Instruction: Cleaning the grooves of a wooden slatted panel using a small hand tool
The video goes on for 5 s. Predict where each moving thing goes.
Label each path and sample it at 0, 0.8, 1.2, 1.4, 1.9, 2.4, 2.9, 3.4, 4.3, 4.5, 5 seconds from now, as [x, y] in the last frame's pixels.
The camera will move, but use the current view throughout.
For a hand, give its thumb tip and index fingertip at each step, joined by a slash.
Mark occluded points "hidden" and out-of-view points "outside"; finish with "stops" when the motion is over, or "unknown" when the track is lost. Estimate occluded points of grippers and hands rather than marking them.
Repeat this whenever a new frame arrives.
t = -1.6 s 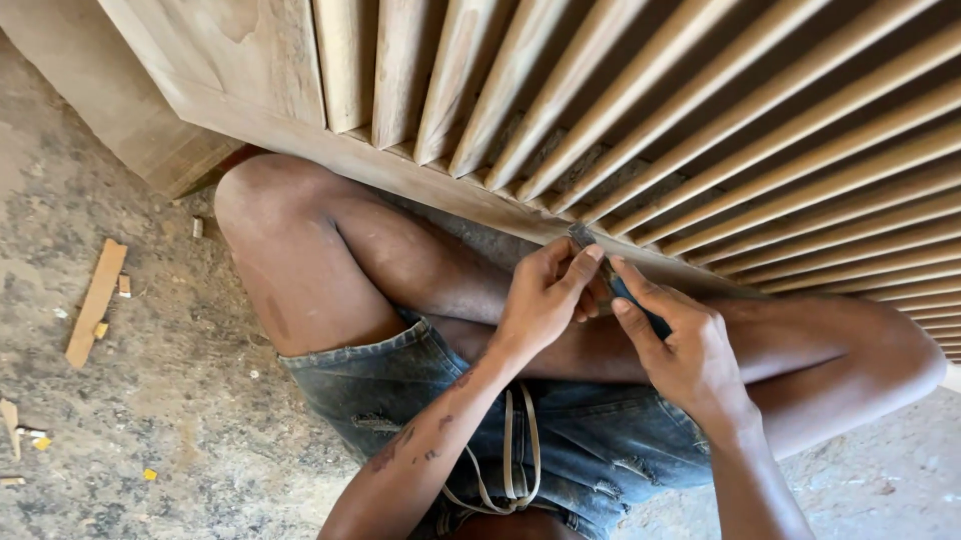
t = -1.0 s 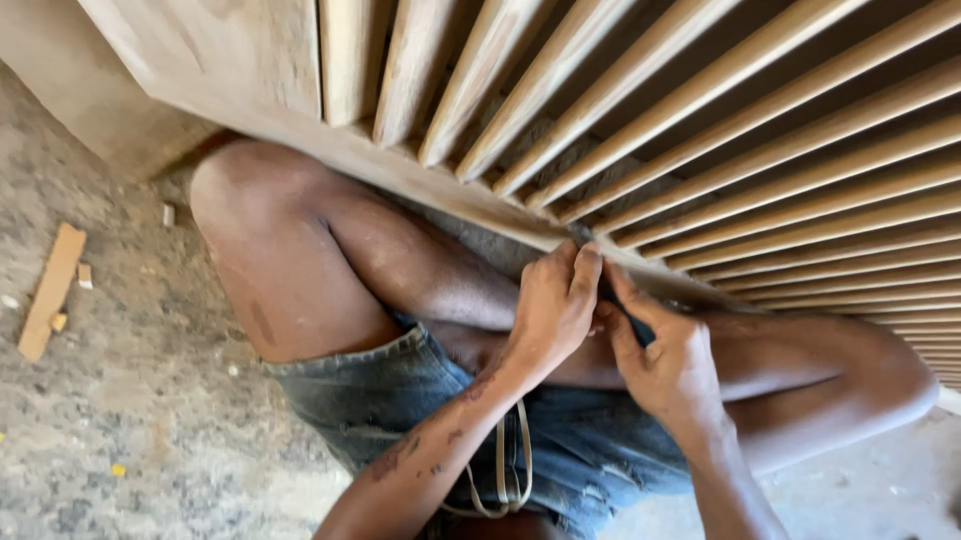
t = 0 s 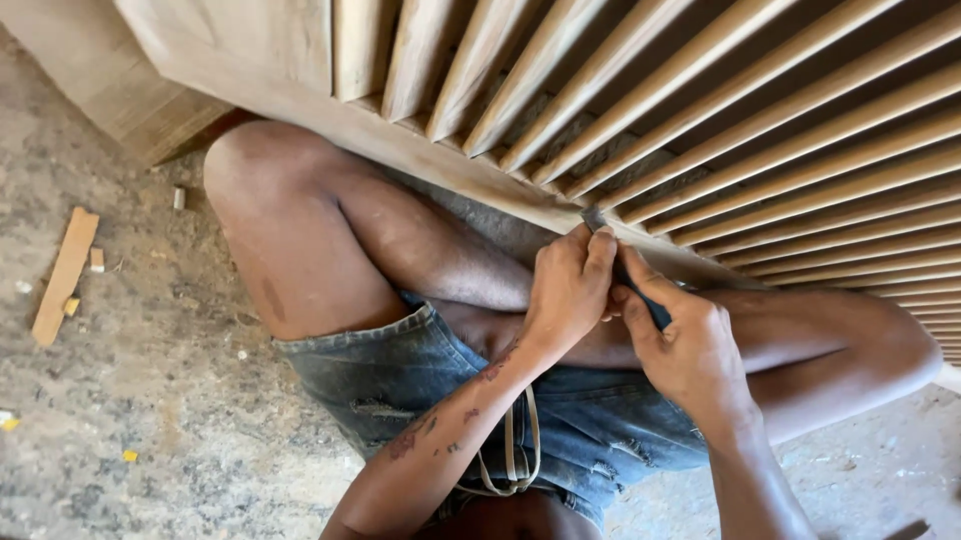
blue-handled chisel: [623, 270] [621, 263] [624, 267] [618, 264] [620, 253] [624, 260] [656, 293] [666, 314] [629, 263] [634, 264] [632, 255]
left hand: [595, 230]/[606, 265] [601, 227]/[610, 252] [604, 231]/[617, 256] [605, 216]/[599, 242] [612, 218]/[612, 251] [613, 223]/[613, 260] [612, 258]/[598, 254] [602, 287]/[599, 283] [611, 231]/[624, 264] [617, 232]/[629, 264] [608, 226]/[623, 259]
right hand: [633, 307]/[629, 253] [627, 294]/[625, 245] [632, 300]/[624, 253] [623, 286]/[614, 242] [632, 285]/[618, 233] [633, 287]/[620, 237] [650, 317]/[657, 269] [666, 337]/[673, 293] [629, 282]/[626, 238] [636, 284]/[629, 239] [634, 286]/[620, 243]

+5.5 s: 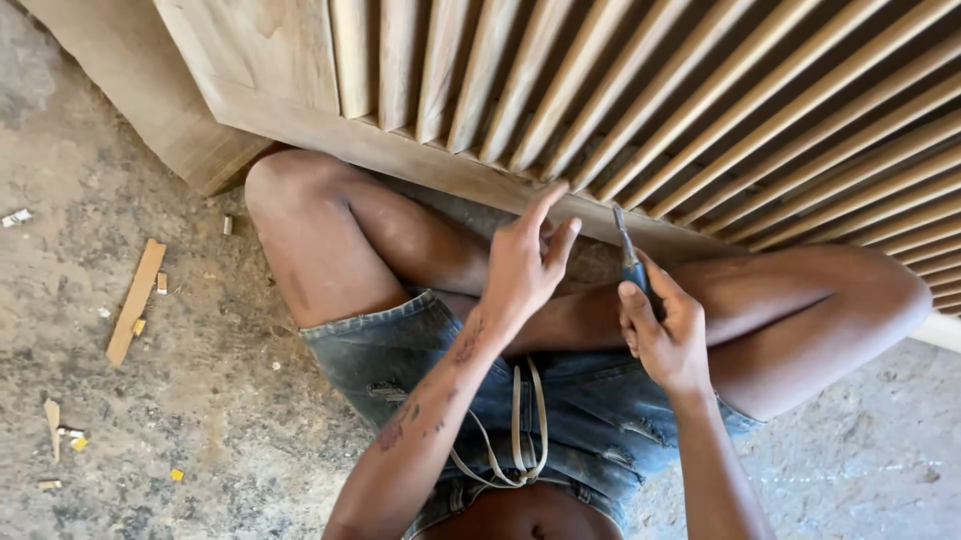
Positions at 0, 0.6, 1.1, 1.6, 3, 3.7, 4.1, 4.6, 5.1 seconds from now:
blue-handled chisel: [632, 266] [620, 235] [589, 237] [567, 240] [633, 265] [595, 245] [565, 224] [583, 247] [630, 275]
left hand: [574, 222]/[565, 187] [525, 246]/[528, 245] [525, 235]/[523, 233] [557, 201]/[570, 215] [562, 215]/[558, 187] [578, 229]/[572, 241] [558, 204]/[567, 233] [565, 220]/[559, 242] [566, 242]/[553, 241]
right hand: [625, 282]/[624, 250] [616, 254]/[615, 215] [587, 252]/[583, 213] [559, 257]/[564, 212] [627, 283]/[624, 248] [591, 273]/[594, 223] [572, 261]/[573, 199] [596, 273]/[587, 228] [629, 293]/[621, 260]

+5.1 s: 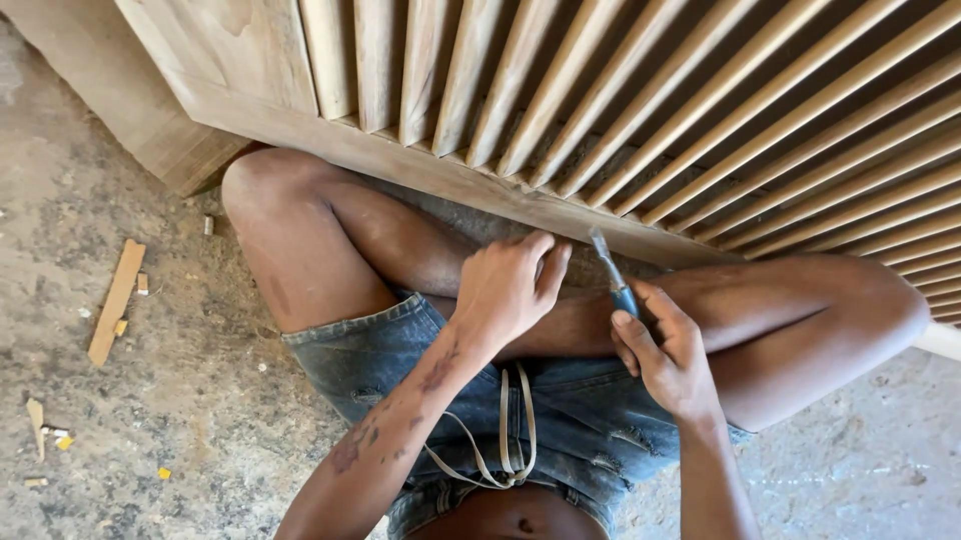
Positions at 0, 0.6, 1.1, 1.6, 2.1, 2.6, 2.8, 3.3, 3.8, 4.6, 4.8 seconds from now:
blue-handled chisel: [622, 294] [606, 232] [566, 256] [568, 256] [572, 254] [574, 257] [579, 260] [662, 258] [586, 277] [571, 257] [572, 257]
left hand: [558, 260]/[545, 259] [504, 271]/[502, 274] [515, 263]/[527, 259] [563, 238]/[584, 263] [564, 233]/[584, 258] [565, 238]/[586, 260] [567, 237]/[585, 259] [567, 246]/[546, 204] [549, 283]/[550, 281] [556, 229]/[559, 261] [555, 227]/[558, 260]
right hand: [621, 312]/[613, 279] [622, 252]/[612, 213] [568, 277]/[562, 233] [570, 273]/[561, 236] [566, 270]/[557, 234] [575, 279]/[568, 241] [573, 275]/[565, 232] [653, 275]/[630, 253] [585, 296]/[579, 259] [572, 283]/[569, 240] [575, 282]/[573, 241]

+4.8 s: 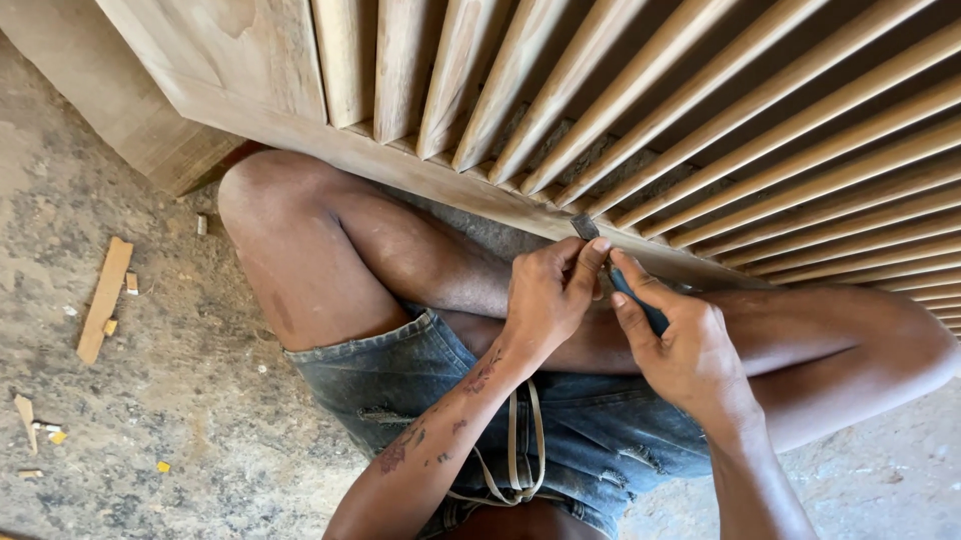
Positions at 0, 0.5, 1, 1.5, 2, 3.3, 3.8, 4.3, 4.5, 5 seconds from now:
blue-handled chisel: [617, 278] [606, 269] [660, 310] [627, 297] [602, 283] [628, 285] [582, 286] [567, 272] [570, 271] [568, 262]
left hand: [600, 244]/[599, 277] [587, 239]/[590, 261] [585, 262]/[579, 222] [587, 299]/[589, 284] [596, 257]/[588, 275] [564, 322]/[564, 317] [574, 261]/[573, 278] [561, 241]/[571, 271] [558, 242]/[571, 262] [555, 234]/[569, 253]
right hand: [621, 307]/[618, 260] [608, 298]/[603, 253] [659, 339]/[654, 295] [628, 319]/[626, 273] [604, 306]/[598, 263] [619, 315]/[615, 283] [586, 322]/[586, 269] [572, 298]/[563, 253] [573, 299]/[577, 253] [567, 293]/[572, 243]

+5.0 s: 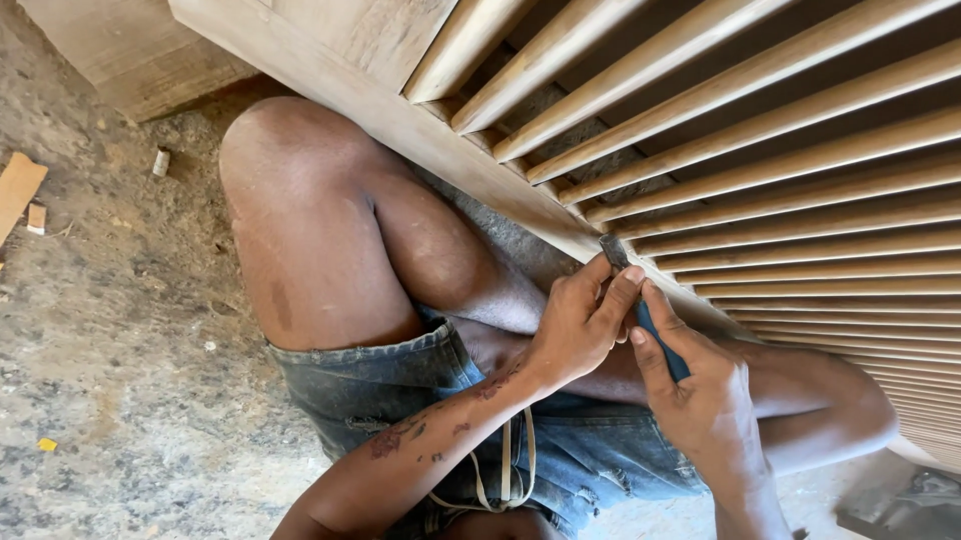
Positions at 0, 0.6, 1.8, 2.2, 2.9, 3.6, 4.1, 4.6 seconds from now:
blue-handled chisel: [643, 306] [650, 314] [634, 294] [628, 300] [627, 299] [632, 332] [616, 309] [608, 300]
left hand: [636, 275]/[640, 294] [641, 279]/[646, 302] [619, 262]/[625, 291] [625, 258]/[625, 293] [630, 259]/[620, 289] [615, 294]/[598, 308] [610, 270]/[609, 300] [607, 262]/[597, 297]
right hand: [638, 339]/[648, 285] [647, 350]/[656, 295] [632, 335]/[637, 282] [624, 337]/[627, 277] [623, 328]/[630, 266] [629, 358]/[634, 305] [613, 340]/[617, 286] [604, 334]/[617, 277]

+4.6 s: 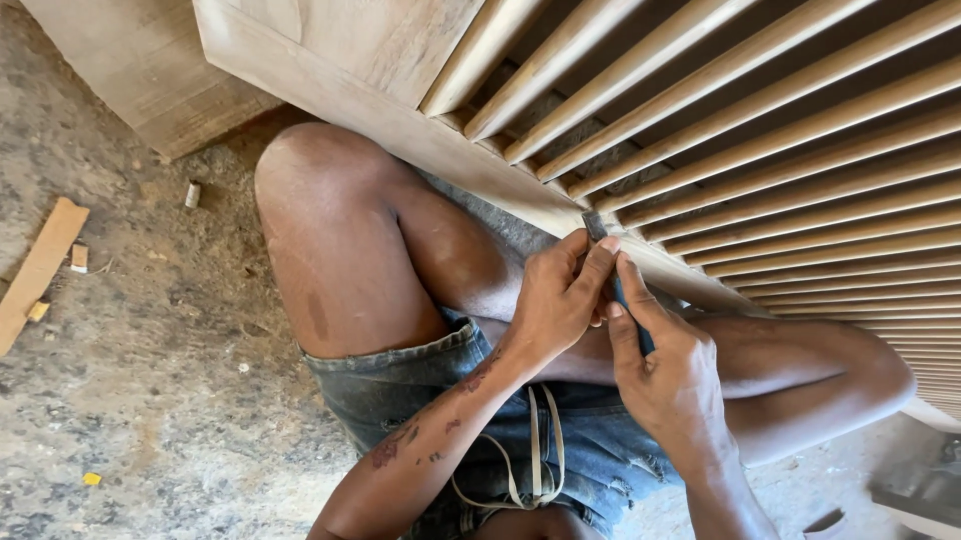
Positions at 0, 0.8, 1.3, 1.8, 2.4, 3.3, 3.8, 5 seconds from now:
blue-handled chisel: [617, 282] [618, 281] [629, 281] [629, 280] [637, 282] [625, 279] [616, 273] [636, 281]
left hand: [615, 245]/[606, 280] [615, 246]/[609, 279] [622, 245]/[622, 273] [618, 244]/[622, 273] [624, 244]/[627, 273] [616, 238]/[617, 279] [604, 230]/[611, 272] [621, 238]/[626, 279]
right hand: [615, 315]/[625, 259] [617, 316]/[627, 261] [631, 311]/[636, 258] [630, 313]/[635, 258] [637, 314]/[639, 257] [621, 307]/[618, 253] [615, 301]/[616, 247] [632, 304]/[626, 254]

